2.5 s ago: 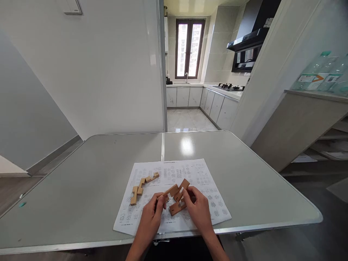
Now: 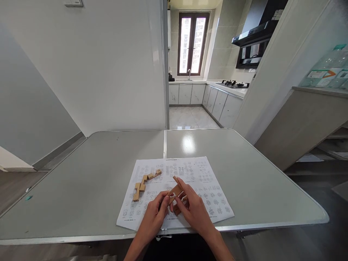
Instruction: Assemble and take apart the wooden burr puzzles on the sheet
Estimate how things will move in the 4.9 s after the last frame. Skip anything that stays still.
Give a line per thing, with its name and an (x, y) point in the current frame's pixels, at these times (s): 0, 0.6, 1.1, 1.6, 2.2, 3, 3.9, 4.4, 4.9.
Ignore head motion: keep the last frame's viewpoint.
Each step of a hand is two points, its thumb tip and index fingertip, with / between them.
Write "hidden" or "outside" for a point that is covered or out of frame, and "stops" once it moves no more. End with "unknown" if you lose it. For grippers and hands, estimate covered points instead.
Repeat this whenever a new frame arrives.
dark slotted wooden puzzle slat: (175, 192) (175, 193) (175, 193) (174, 192) (176, 195) (170, 198) (168, 187) (168, 186) (165, 188)
dark slotted wooden puzzle slat: (178, 184) (178, 184) (178, 185) (176, 183) (179, 187) (171, 192) (168, 188) (166, 186) (162, 186)
dark slotted wooden puzzle slat: (177, 210) (177, 210) (177, 210) (177, 210) (177, 210) (177, 210) (183, 211) (181, 191) (170, 192)
left hand: (170, 197)/(176, 197) (171, 197)/(177, 198) (172, 198)/(177, 196) (170, 198)/(176, 194) (171, 200)/(177, 199) (167, 197)/(174, 198) (165, 193)/(169, 192) (164, 192)/(169, 192) (159, 193)/(167, 194)
right hand: (179, 198)/(177, 178) (179, 198)/(177, 178) (179, 198)/(177, 179) (178, 197)/(174, 178) (179, 200)/(175, 181) (178, 201)/(171, 183) (191, 213)/(188, 214) (189, 195)/(181, 195) (180, 194)/(171, 191)

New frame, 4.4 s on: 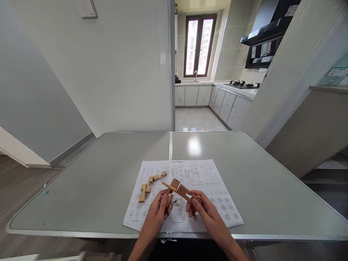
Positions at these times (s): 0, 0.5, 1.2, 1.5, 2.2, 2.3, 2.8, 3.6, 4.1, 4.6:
dark slotted wooden puzzle slat: (173, 187) (171, 189) (176, 195) (176, 192) (176, 192) (177, 193) (210, 172) (215, 166) (211, 165) (209, 164)
dark slotted wooden puzzle slat: (171, 188) (167, 187) (179, 196) (177, 196) (174, 198) (175, 198) (209, 171) (214, 164) (210, 163) (208, 163)
dark slotted wooden puzzle slat: (186, 194) (176, 194) (174, 192) (173, 191) (172, 191) (173, 190) (211, 172) (214, 166) (211, 165) (210, 168)
left hand: (169, 194)/(174, 193) (165, 194)/(172, 195) (172, 201)/(177, 210) (174, 204)/(181, 201) (170, 197)/(176, 194) (170, 196)/(175, 194) (170, 197)/(172, 192) (171, 198)/(175, 198) (172, 199)/(176, 199) (172, 199)/(176, 200)
right hand: (194, 198)/(186, 197) (185, 197)/(177, 192) (182, 196)/(179, 197) (181, 196)/(177, 201) (177, 202)/(177, 211) (176, 203)/(178, 213) (213, 177)/(211, 184) (214, 168)/(213, 173) (209, 167)/(208, 173) (204, 171)/(205, 177)

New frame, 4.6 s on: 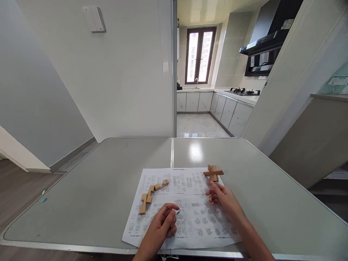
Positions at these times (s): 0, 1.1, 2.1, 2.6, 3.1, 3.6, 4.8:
left hand: (175, 210)/(179, 211) (154, 202)/(151, 187) (153, 201)/(151, 189) (153, 202)/(151, 190) (153, 202)/(151, 190) (153, 202)/(152, 192) (151, 203)/(146, 192)
right hand: (208, 180)/(209, 186) (199, 209)/(196, 212) (200, 209)/(197, 212) (200, 209)/(197, 212) (200, 209)/(197, 211) (200, 210)/(197, 212) (167, 194)/(168, 182)

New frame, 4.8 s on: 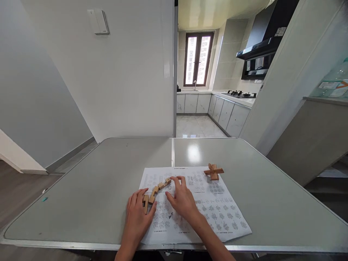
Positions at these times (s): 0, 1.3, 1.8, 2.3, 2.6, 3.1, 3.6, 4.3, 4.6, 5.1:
light notched wooden puzzle bar: (165, 183) (196, 206) (197, 204) (195, 206) (194, 208) (191, 213) (191, 211) (192, 209) (192, 209) (190, 211)
light notched wooden puzzle bar: (153, 194) (158, 193) (188, 202) (186, 202) (183, 202) (180, 201) (180, 203) (182, 204) (181, 202) (177, 199)
light notched wooden puzzle bar: (146, 204) (148, 202) hidden hidden hidden hidden hidden (184, 203) stops
left hand: (153, 201)/(148, 190) (157, 200)/(155, 194) (185, 209)/(186, 202) (181, 208)/(183, 205) (178, 205)/(180, 202) (176, 202)/(175, 203) (177, 203)/(176, 193) (180, 210)/(179, 206) (179, 206)/(177, 204) (176, 202)/(171, 207)
right hand: (169, 192)/(170, 180) (197, 212)/(201, 197) (198, 209)/(202, 195) (197, 212)/(200, 198) (195, 216)/(196, 201) (195, 217)/(193, 203) (197, 214)/(194, 211) (199, 210)/(197, 208) (199, 211)/(197, 209) (198, 213)/(196, 211)

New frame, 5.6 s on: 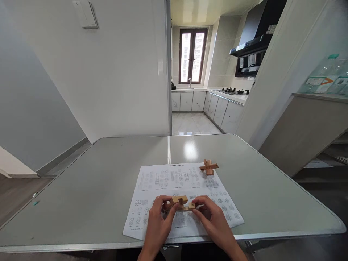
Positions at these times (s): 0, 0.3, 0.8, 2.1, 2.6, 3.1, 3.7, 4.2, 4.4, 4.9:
light notched wooden puzzle bar: (187, 207) (191, 204) (191, 206) (187, 218) (186, 217) (187, 216) (190, 209) (189, 210) (190, 210) (195, 202)
light notched wooden puzzle bar: (179, 200) (181, 199) (178, 203) (184, 212) (185, 210) (186, 212) (190, 214) stops
left hand: (177, 203)/(173, 203) (179, 206)/(176, 207) (182, 212)/(179, 217) (192, 227)/(189, 225) (191, 226)/(188, 229) (193, 228)/(190, 226) (192, 228)/(191, 227) (191, 229)/(189, 231) (192, 229)/(190, 230) (181, 219)/(183, 206)
right hand: (194, 207)/(193, 206) (197, 206)/(196, 202) (199, 207)/(197, 203) (194, 215)/(190, 212) (194, 214)/(191, 214) (195, 213)/(192, 213) (199, 207)/(195, 206) (197, 208)/(194, 206) (197, 209)/(194, 206) (202, 201)/(198, 199)

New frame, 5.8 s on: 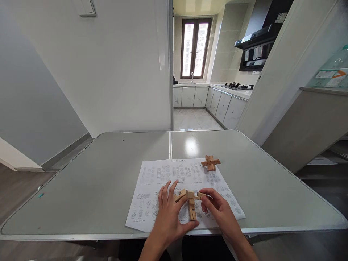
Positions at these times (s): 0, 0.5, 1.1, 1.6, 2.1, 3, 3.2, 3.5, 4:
light notched wooden puzzle bar: (196, 196) (190, 206) (188, 206) (178, 195) (174, 192) (181, 196) (180, 196) (182, 198) (182, 202)
light notched wooden puzzle bar: (192, 210) (185, 206) (189, 213) (180, 202) (177, 198) (182, 203) (181, 203) (183, 206) (184, 209)
light notched wooden puzzle bar: (181, 196) (181, 196) (181, 196) (181, 196) (181, 196) (195, 201) (195, 203) (188, 203) (185, 202)
left hand: (195, 225)/(191, 199) (188, 220)/(186, 194) (192, 230)/(190, 199) (186, 209)/(179, 189) (183, 203)/(174, 186) (187, 212)/(181, 190) (187, 212)/(180, 189) (187, 214)/(182, 191) (188, 217)/(185, 193)
right hand: (202, 196)/(199, 194) (196, 206)/(194, 203) (194, 207)/(194, 206) (197, 200)/(194, 199) (188, 220)/(184, 192) (198, 210)/(195, 191) (199, 206)/(195, 193) (192, 207)/(192, 196) (191, 207)/(193, 197)

